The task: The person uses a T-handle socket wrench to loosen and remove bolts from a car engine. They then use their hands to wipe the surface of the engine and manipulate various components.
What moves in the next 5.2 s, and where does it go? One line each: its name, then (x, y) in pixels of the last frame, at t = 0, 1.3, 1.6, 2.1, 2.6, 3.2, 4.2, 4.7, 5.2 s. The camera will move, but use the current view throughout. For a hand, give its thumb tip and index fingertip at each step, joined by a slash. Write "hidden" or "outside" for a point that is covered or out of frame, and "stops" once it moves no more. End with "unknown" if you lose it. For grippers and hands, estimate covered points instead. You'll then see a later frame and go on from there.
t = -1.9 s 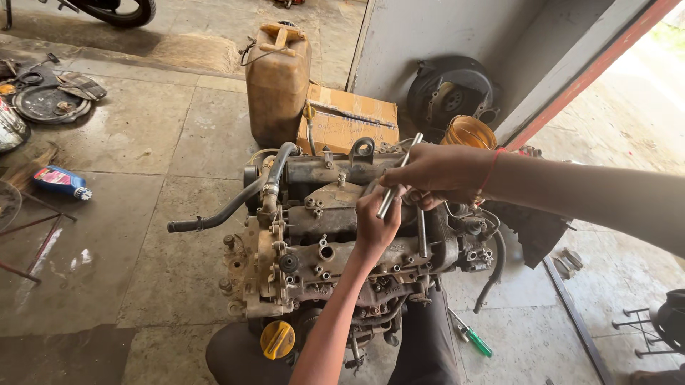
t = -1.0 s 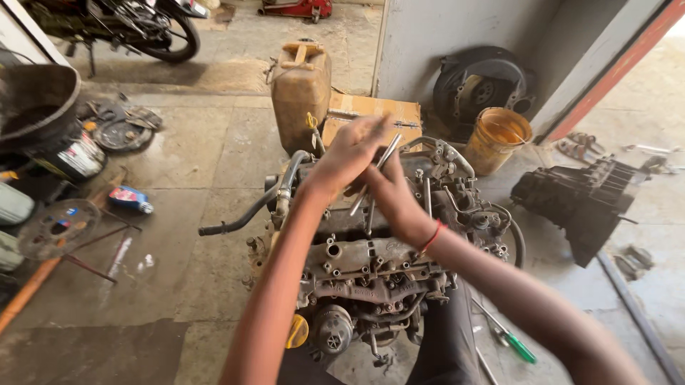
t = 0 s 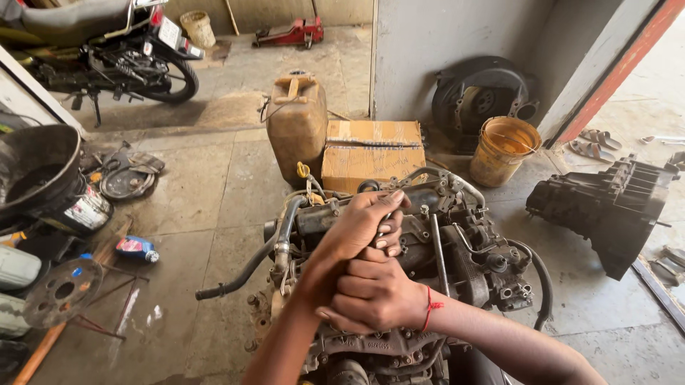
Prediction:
T-handle socket wrench: (377, 237) (392, 239) (389, 238) (384, 235) (356, 202) (373, 216) (352, 226) (359, 221) (366, 215)
left hand: (400, 195)/(405, 211) (415, 269)/(388, 258) (388, 235)/(386, 241) (390, 239)/(397, 257) (379, 234)/(377, 246) (390, 260)/(381, 239) (376, 241)/(379, 260) (391, 243)/(389, 247) (389, 228)/(391, 251)
right hand: (325, 307)/(351, 304) (329, 207)/(348, 216) (298, 298)/(297, 262) (384, 215)/(388, 150) (337, 356)/(294, 274) (309, 332)/(307, 310) (380, 291)/(337, 233) (284, 309)/(255, 243) (381, 250)/(364, 176)

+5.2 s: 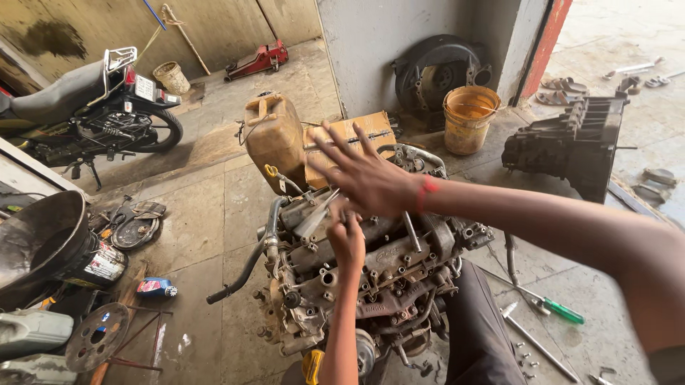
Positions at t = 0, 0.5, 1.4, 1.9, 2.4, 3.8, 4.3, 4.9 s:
T-handle socket wrench: (331, 201) (320, 198) (351, 214) (342, 214) (340, 213) (347, 220) (336, 216) hidden
left hand: (351, 207)/(361, 227) (351, 217)/(358, 229) (359, 210)/(368, 232) (355, 213)/(366, 230) (357, 220)/(364, 235) (355, 216)/(364, 232) (351, 215)/(362, 232) (370, 223)/(363, 215)
right hand: (329, 217)/(303, 162) (324, 281)/(304, 252) (276, 207)/(277, 194) (300, 195)/(282, 145) (314, 214)/(285, 159) (277, 227)/(266, 194) (319, 212)/(294, 156) (327, 260)/(301, 221)

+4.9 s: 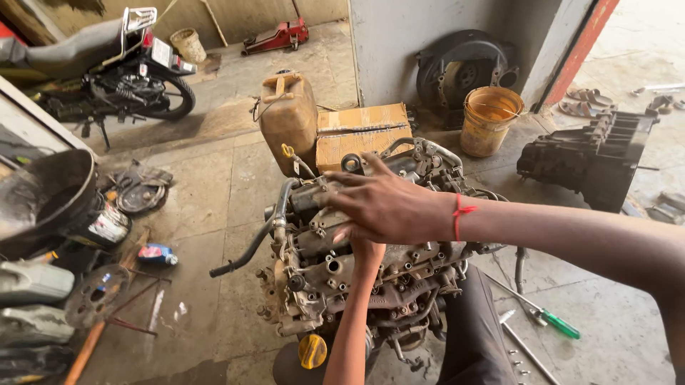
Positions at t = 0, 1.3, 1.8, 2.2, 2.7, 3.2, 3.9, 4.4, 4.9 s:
T-handle socket wrench: hidden (340, 205) (349, 186) (348, 178) (326, 182) (301, 191) (324, 199) (309, 209) (299, 231)
engine bolt: hidden hidden hidden hidden hidden (362, 234) (482, 261) hidden hidden
left hand: (383, 210)/(376, 201) (350, 196)/(361, 218) (369, 193)/(355, 202) (364, 204)/(362, 207) (347, 200)/(349, 200) (332, 207)/(334, 208) (348, 214)/(350, 215) (339, 221)/(340, 221) (336, 233)/(339, 228)
right hand: (339, 241)/(316, 199) (371, 210)/(373, 154) (412, 226)/(417, 207) (388, 242)/(387, 239) (364, 245)/(367, 234) (360, 237)/(367, 235) (484, 268)/(477, 272) (505, 309)/(506, 308) (479, 294)/(480, 293)

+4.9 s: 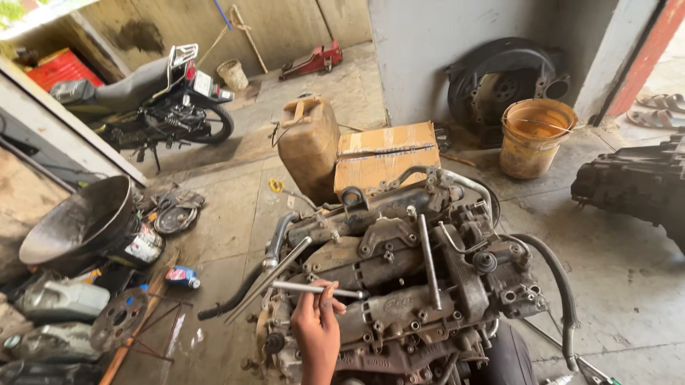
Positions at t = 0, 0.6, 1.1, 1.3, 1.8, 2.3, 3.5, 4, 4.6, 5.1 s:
T-handle socket wrench: (287, 286) (290, 268) (296, 268) (299, 263) (271, 272) (251, 276) (253, 271) (253, 281) (253, 279) (255, 284)
steel extension pipe: (429, 261) (429, 261) (429, 261) (429, 258) (463, 298) (467, 320) (389, 311) (389, 309) (391, 308) (345, 249)
left hand: (329, 289)/(333, 283) (328, 282)/(330, 281) (333, 285)/(333, 285) (331, 282)/(332, 281) (289, 297)/(290, 295) (273, 296)/(276, 295) (270, 290)/(269, 291) (271, 296)/(271, 293) (274, 299)/(273, 297) (276, 300)/(274, 301)
right hand: (515, 357)/(516, 355) (497, 337)/(496, 336) (441, 322)/(452, 300) (424, 298)/(436, 269) (491, 330)/(487, 307) (496, 311)/(481, 313) (392, 262)/(395, 289) (387, 261)/(394, 286) (385, 264)/(393, 287) (394, 209)/(379, 235)

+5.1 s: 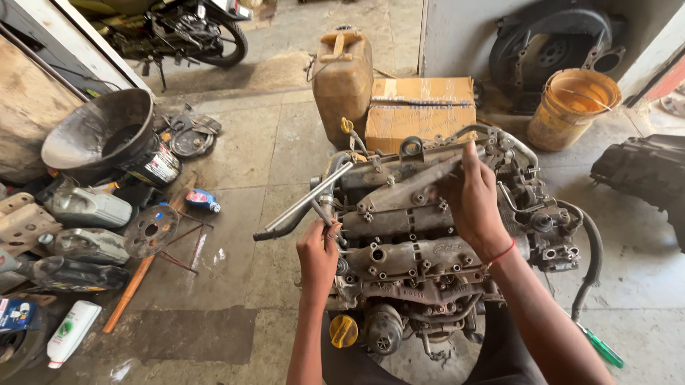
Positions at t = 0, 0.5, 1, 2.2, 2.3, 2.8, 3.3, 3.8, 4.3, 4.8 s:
T-handle socket wrench: (317, 206) (320, 204) (320, 207) (310, 192) (309, 191) (306, 194) (304, 198) (309, 207) stops
steel extension pipe: (417, 182) (415, 146) (361, 161) (338, 165) (337, 165) (334, 166) stops
left hand: (337, 223)/(333, 224) (338, 225)/(333, 227) (341, 235)/(332, 238) (318, 190)/(298, 201) (320, 188)/(293, 195) (316, 189)/(289, 199) (315, 191)/(293, 210) (314, 194)/(294, 210) stops
right hand: (478, 148)/(456, 173) (464, 112)/(435, 130) (385, 126)/(387, 130) (339, 153)/(344, 144) (348, 153)/(342, 147) (347, 153)/(335, 146) (335, 150)/(356, 151) (346, 156)/(354, 143) (366, 155)/(359, 141) (352, 173)/(348, 141)

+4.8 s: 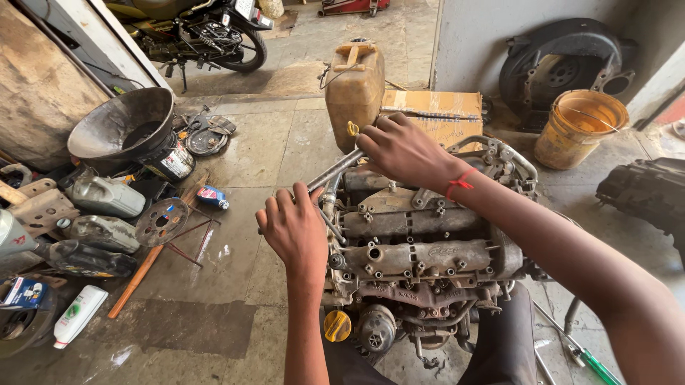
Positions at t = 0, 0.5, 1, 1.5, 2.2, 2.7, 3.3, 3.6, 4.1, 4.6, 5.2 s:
T-handle socket wrench: (315, 203) (318, 206) (322, 210) (318, 207) (321, 204) (320, 206) (313, 183) stops
steel extension pipe: (342, 165) (345, 164) (342, 165) (337, 165) (339, 163) (335, 163) (304, 153) (320, 133) (463, 182) (475, 198) (474, 212)
right hand: (359, 170)/(357, 140) (341, 151)/(372, 154) (336, 143)/(363, 144) (327, 141)/(347, 136) (330, 134)/(359, 134) (328, 133)/(353, 136) (275, 132)/(294, 127) (303, 115)/(317, 106) (462, 198)/(473, 210) (473, 222)/(486, 204) (468, 234)/(483, 214)

